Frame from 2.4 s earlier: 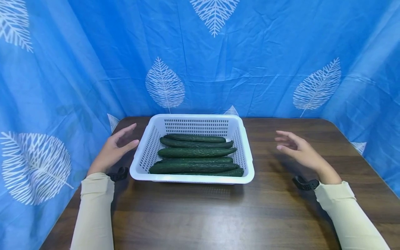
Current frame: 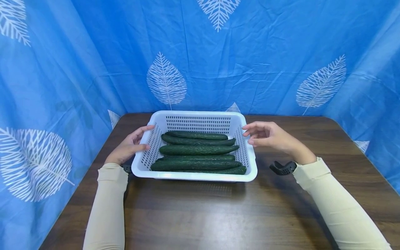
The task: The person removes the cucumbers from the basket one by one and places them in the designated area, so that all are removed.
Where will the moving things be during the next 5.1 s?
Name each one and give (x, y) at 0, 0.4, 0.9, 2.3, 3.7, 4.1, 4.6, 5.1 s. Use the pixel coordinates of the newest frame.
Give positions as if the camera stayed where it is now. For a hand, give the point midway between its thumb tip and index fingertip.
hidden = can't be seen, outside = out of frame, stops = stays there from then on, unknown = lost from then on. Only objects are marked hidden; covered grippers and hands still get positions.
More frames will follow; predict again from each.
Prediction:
right hand: (248, 136) (243, 138) (232, 138) (203, 147) (196, 164) (196, 163) (197, 160) (198, 157)

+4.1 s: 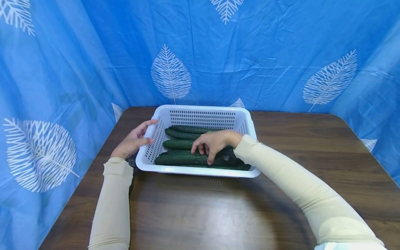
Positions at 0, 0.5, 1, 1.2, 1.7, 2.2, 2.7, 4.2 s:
dark green cucumber: (199, 160) (198, 158) (197, 156) (197, 153) (196, 151) (193, 146) (193, 138) (218, 129)
right hand: (200, 159) (201, 156) (203, 153) (203, 150) (199, 150) (197, 145) (198, 138) (230, 129)

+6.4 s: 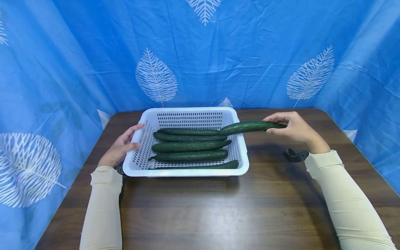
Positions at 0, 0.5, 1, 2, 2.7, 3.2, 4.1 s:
dark green cucumber: (256, 126) (268, 121) (276, 119) (273, 127) (272, 132) stops
right hand: (268, 126) (279, 120) (284, 118) (277, 127) (274, 132) stops

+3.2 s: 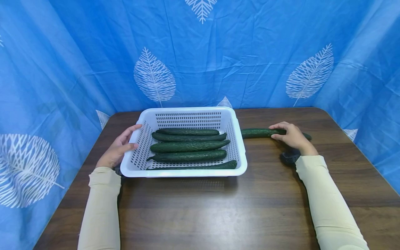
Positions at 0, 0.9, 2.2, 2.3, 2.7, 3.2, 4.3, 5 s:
right hand: (273, 133) (274, 130) (268, 122) (267, 122) (261, 124) (253, 126) (231, 142) (216, 152)

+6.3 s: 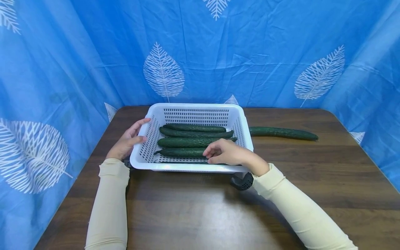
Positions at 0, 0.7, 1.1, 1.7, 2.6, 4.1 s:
dark green cucumber: (200, 163) (200, 163) (200, 163) (200, 163) (202, 164) (195, 149)
right hand: (208, 160) (205, 159) (199, 160) (199, 163) (198, 165) (194, 146)

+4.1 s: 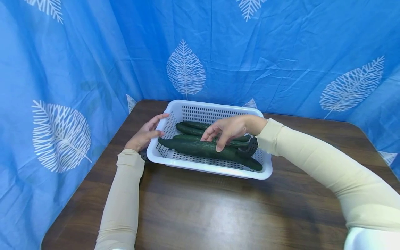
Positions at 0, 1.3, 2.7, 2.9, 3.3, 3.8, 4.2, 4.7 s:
dark green cucumber: (212, 150) (220, 131) (245, 137) (250, 139) (261, 143) (275, 147) (288, 150) (301, 148)
right hand: (211, 146) (225, 129) (254, 137) (260, 139) (270, 143) (284, 149) (296, 151) (309, 150)

